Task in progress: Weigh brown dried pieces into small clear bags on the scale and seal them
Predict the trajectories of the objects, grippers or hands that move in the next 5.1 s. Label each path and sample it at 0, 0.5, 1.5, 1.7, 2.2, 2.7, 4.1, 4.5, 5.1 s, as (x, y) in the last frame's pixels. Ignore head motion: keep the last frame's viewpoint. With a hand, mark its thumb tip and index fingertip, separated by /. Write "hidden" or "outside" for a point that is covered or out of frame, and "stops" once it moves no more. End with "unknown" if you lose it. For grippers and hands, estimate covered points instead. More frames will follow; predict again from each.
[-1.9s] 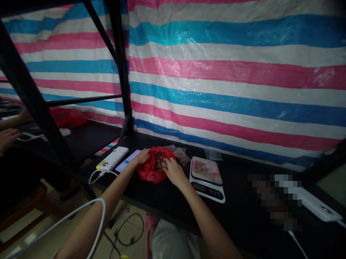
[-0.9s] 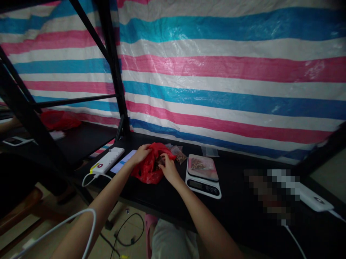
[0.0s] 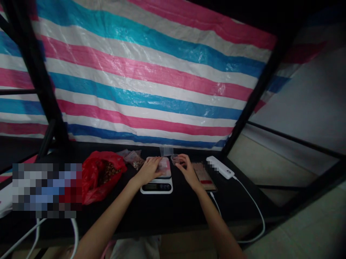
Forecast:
small clear plastic scoop cup: (176, 160) (165, 155) (178, 156) (177, 165) stops
left hand: (163, 172)/(163, 158) (163, 163)/(163, 153) (160, 161)/(160, 153) (156, 160)/(157, 153) (152, 159)/(154, 160) stops
right hand: (176, 164)/(177, 155) (169, 158)/(167, 152) (178, 157)/(177, 153) (176, 167)/(177, 163) (207, 171)/(205, 166) (212, 175)/(208, 174) (212, 175)/(208, 170) (213, 175)/(210, 169) (214, 176)/(211, 170)

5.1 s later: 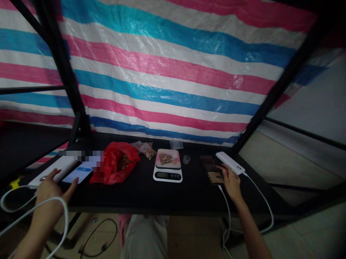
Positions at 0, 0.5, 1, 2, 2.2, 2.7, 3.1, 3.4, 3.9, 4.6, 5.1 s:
black smartphone with lit screen: (82, 170) (82, 170) (88, 165) (77, 206) (99, 200) (127, 193) (134, 190) (142, 184) (145, 187) stops
right hand: (223, 170)/(221, 165) (230, 175)/(224, 171) (230, 175)/(228, 171) (82, 204)/(103, 180) (101, 198)/(120, 179) (124, 194)/(139, 175) (143, 181)/(145, 170) (148, 174)/(154, 165) (162, 174)/(157, 166) (167, 178)/(157, 171) (168, 179)/(158, 170)

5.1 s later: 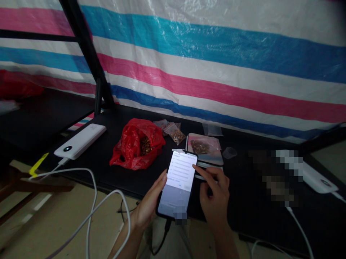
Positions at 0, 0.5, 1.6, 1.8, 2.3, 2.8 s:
right hand: (207, 181)/(194, 166) (207, 181)/(192, 171) (207, 182)/(195, 167) (208, 181)/(191, 174) (208, 182)/(191, 176) (205, 181)/(188, 189)

